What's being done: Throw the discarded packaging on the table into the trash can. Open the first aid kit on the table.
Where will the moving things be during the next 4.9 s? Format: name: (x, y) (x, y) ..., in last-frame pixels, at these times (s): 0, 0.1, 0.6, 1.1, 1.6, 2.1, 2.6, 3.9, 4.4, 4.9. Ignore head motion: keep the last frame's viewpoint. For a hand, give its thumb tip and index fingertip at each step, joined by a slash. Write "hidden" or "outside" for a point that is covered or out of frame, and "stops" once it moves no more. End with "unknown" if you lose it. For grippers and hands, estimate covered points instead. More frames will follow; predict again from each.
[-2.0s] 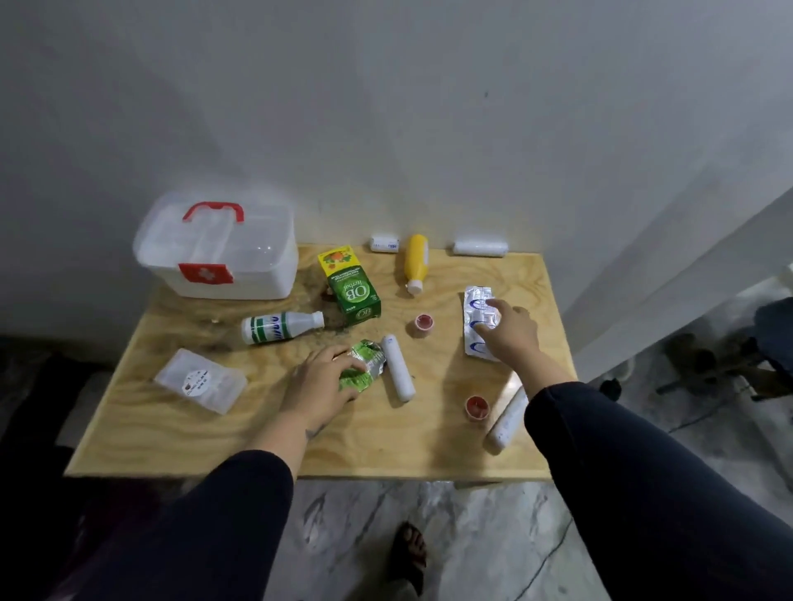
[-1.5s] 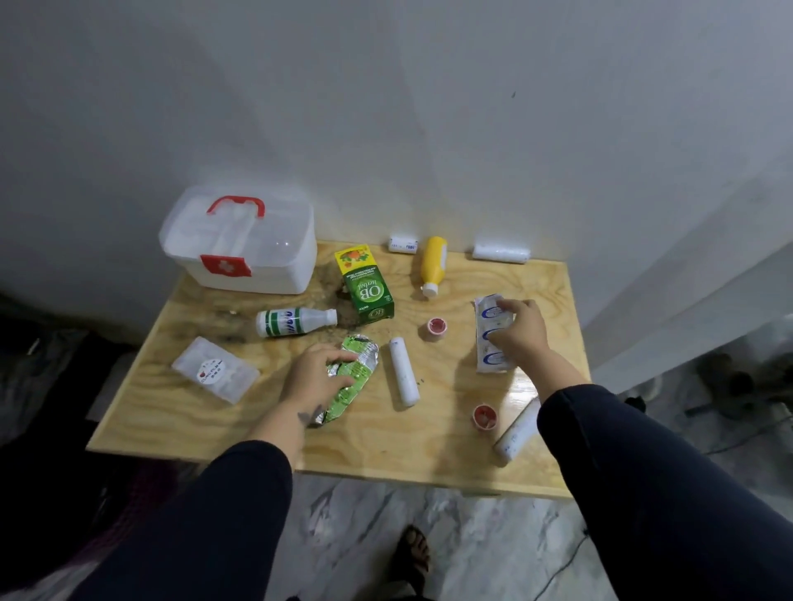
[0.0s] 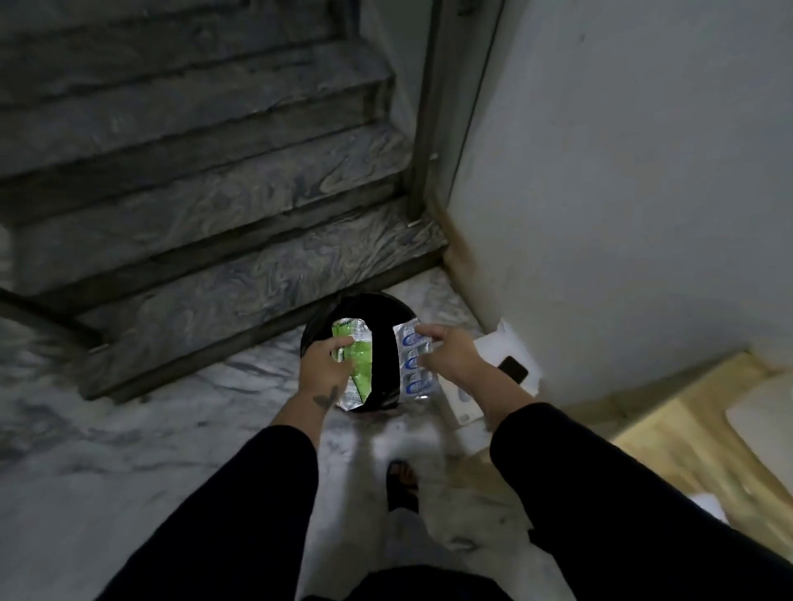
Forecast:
silver and blue blister pack: (414, 359) (399, 351) hidden hidden hidden hidden hidden hidden hidden hidden
first aid kit with clear lid and red latch: (768, 424) (768, 424) (768, 424) (768, 424) (768, 424) (768, 424) outside outside outside outside
left hand: (352, 363)/(352, 344) (347, 363)/(347, 345) (352, 352)/(351, 343) (372, 318)/(381, 307) (605, 319)/(627, 302) outside outside outside outside outside
right hand: (423, 361)/(418, 329) (408, 352)/(403, 326) (374, 356)/(376, 340) (414, 325)/(415, 302) (669, 375)/(688, 340) outside outside outside outside outside

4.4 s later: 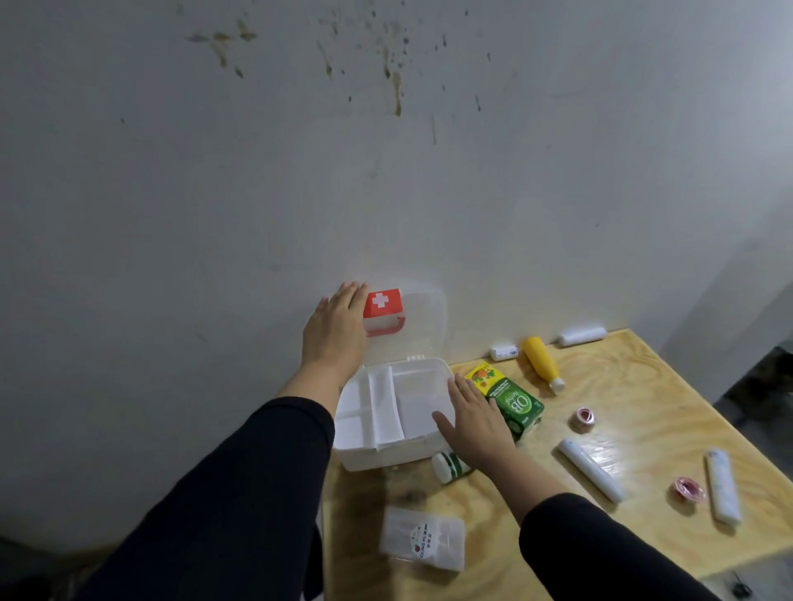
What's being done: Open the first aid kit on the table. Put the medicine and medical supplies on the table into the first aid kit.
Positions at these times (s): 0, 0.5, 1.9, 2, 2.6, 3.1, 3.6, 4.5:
green and yellow medicine box: (507, 398) (497, 394) (407, 407) (407, 408) (408, 416) stops
small clear plastic case: (423, 538) (423, 538) (423, 538) (423, 538) (423, 538) (424, 531) (456, 396) (405, 408)
left hand: (347, 314)/(359, 275) (382, 409)/(367, 367) (385, 418)/(368, 387) (385, 418)/(367, 387) (383, 420)/(367, 392) stops
right hand: (435, 406)/(453, 373) (515, 422)/(523, 391) (416, 413)/(402, 388) (417, 412)/(403, 388) (452, 480)/(442, 471) (447, 563)/(440, 528) (472, 417)/(467, 386) (402, 418)/(406, 379)

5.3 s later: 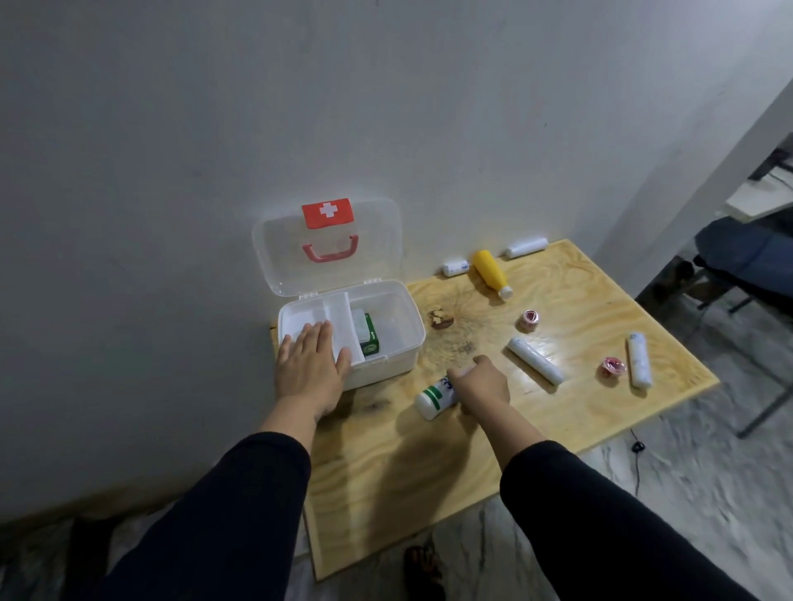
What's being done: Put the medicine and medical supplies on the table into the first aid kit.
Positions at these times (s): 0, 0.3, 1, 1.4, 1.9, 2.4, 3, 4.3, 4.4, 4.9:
white bottle with green label: (444, 394) (449, 377) (384, 291) (381, 315) (390, 300) stops
yellow bottle with white cap: (492, 273) (492, 273) (492, 273) (492, 273) (492, 273) (492, 273) (506, 257) (400, 322) (398, 324) (404, 316)
left hand: (342, 343)/(325, 317) (342, 342)/(325, 316) (345, 341)/(324, 315) (345, 342)/(325, 316) (414, 295)/(415, 284) (480, 297)/(473, 297) (488, 301)/(477, 299) (384, 340)/(347, 308) (384, 340)/(347, 309) (384, 306)/(360, 283)
right hand: (451, 366)/(478, 360) (449, 361)/(475, 341) (380, 298)/(385, 259) (386, 318)/(378, 284) (468, 302)/(464, 286) (512, 284)/(511, 273) (521, 254)/(516, 243) (395, 295)/(391, 285) (394, 302)/(390, 292) (413, 304)/(406, 287)

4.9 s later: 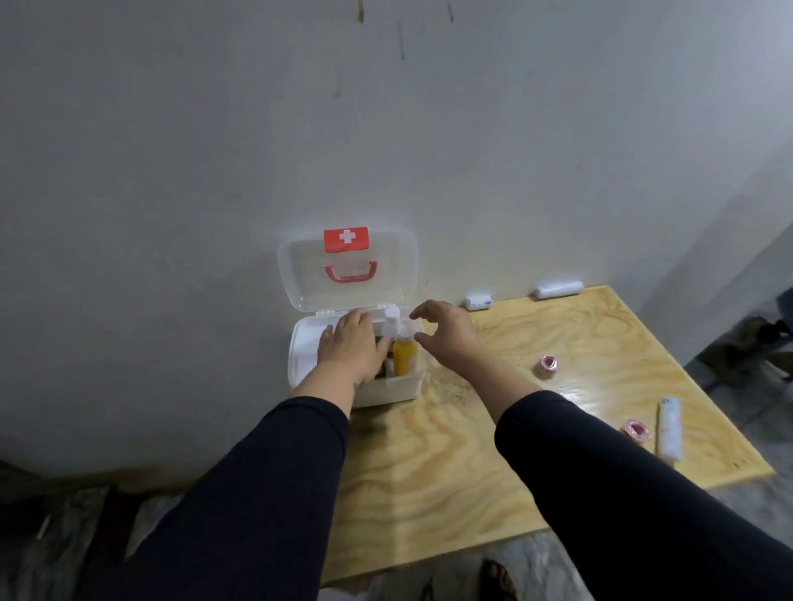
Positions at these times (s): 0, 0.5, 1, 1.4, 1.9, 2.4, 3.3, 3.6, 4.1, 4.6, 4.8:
long white bandage roll: (669, 429) (669, 429) (659, 421) (597, 369) (544, 389) (473, 314) (369, 327) (379, 343) (384, 351) (387, 356) (388, 358)
long white bandage roll: (544, 406) (544, 406) (544, 406) (544, 406) (529, 400) (455, 326) (356, 338) (363, 350) (370, 356) stops
left hand: (388, 332)/(371, 307) (511, 379)/(498, 382) (533, 408)/(529, 413) (525, 411)/(529, 412) (498, 424)/(499, 429) (430, 370)/(426, 372) (357, 377)/(338, 348) (357, 377)/(338, 349) (360, 378)/(341, 349) (437, 317)/(433, 300) (468, 321)/(465, 310)
right hand: (418, 333)/(413, 316) (569, 372)/(571, 363) (661, 424)/(648, 410) (603, 380)/(580, 371) (538, 393)/(534, 389) (468, 337)/(458, 316) (367, 346)/(363, 330) (373, 350)/(372, 309) (380, 352)/(366, 331) (466, 313)/(454, 304) (506, 312)/(497, 302)

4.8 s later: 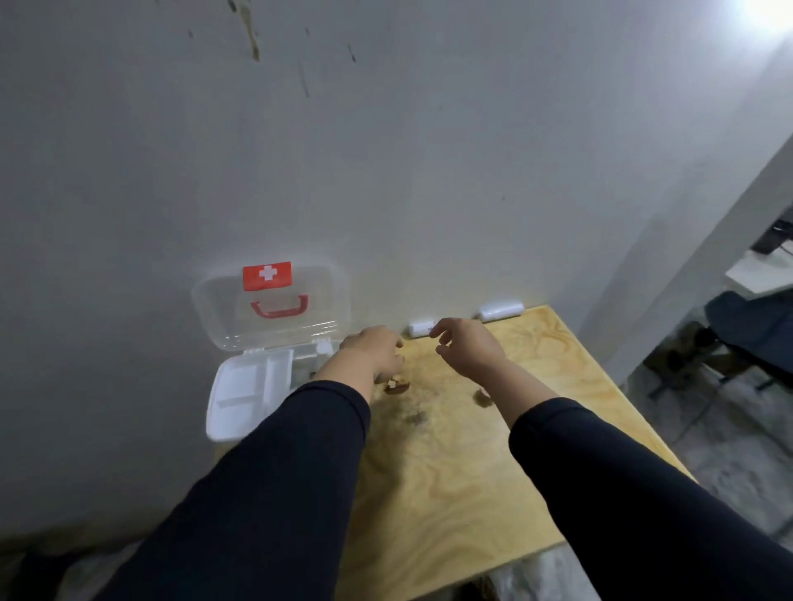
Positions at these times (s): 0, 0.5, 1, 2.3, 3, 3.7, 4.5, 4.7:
long white bandage roll: (499, 311) (494, 312) (477, 324) (420, 309) (309, 341) (263, 387) (277, 394) (277, 394)
short white bandage roll: (420, 328) (420, 328) (420, 328) (429, 304) (303, 335) (237, 423) stops
left hand: (401, 354)/(401, 341) (434, 338)/(431, 338) (431, 337)/(425, 340) (406, 331)/(401, 328) (274, 382)/(266, 354) (227, 428)/(214, 395) (272, 386)/(270, 357) (357, 388)/(362, 374)
right hand: (440, 343)/(431, 332) (511, 317)/(490, 312) (482, 322)/(471, 324) (421, 310)/(426, 301) (297, 349)/(307, 329) (256, 381)/(250, 366) (310, 367)/(306, 354) (386, 372)/(382, 360)

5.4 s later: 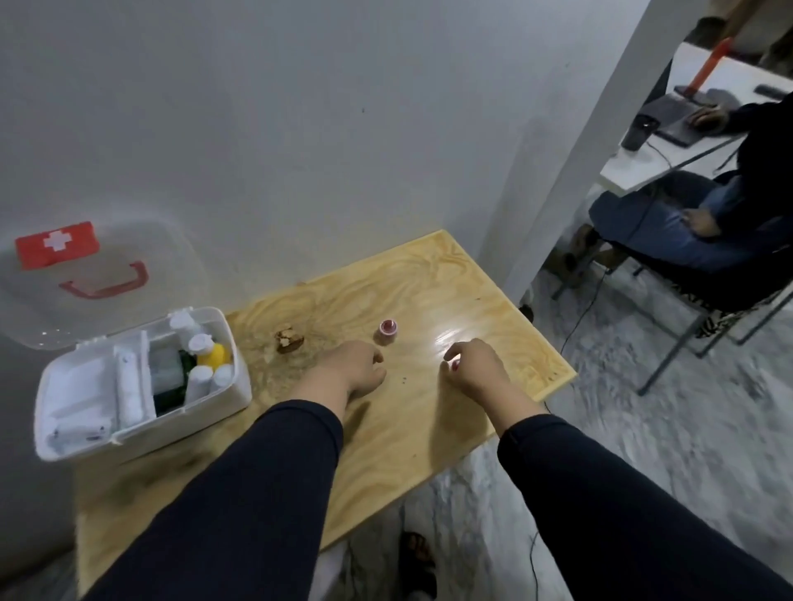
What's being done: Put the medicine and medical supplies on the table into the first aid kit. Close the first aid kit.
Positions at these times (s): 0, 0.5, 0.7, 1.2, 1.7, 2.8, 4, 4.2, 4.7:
first aid kit with clear lid and red latch: (134, 353) (134, 353) (134, 353) (134, 353) (134, 353) (134, 353) (103, 365) (94, 381) (120, 409)
red and white tape roll: (455, 363) (401, 334) (375, 320) (299, 278) (93, 337) (86, 384) (93, 384) stops
small red and white tape roll: (388, 328) (386, 327) (381, 325) (276, 281) (71, 348) (55, 380) stops
left hand: (385, 366)/(380, 358) (362, 357)/(360, 349) (353, 360)/(349, 356) (252, 327)/(257, 315) (93, 419)/(38, 376) (107, 432)/(48, 379) outside outside (90, 481)/(16, 429)
right hand: (453, 364)/(443, 360) (380, 334)/(387, 312) (378, 331)/(377, 321) (277, 299)/(273, 278) (74, 362)/(73, 337) (83, 381)/(82, 364) (70, 252)/(94, 219) (76, 293)/(94, 255) (154, 429)/(163, 384)

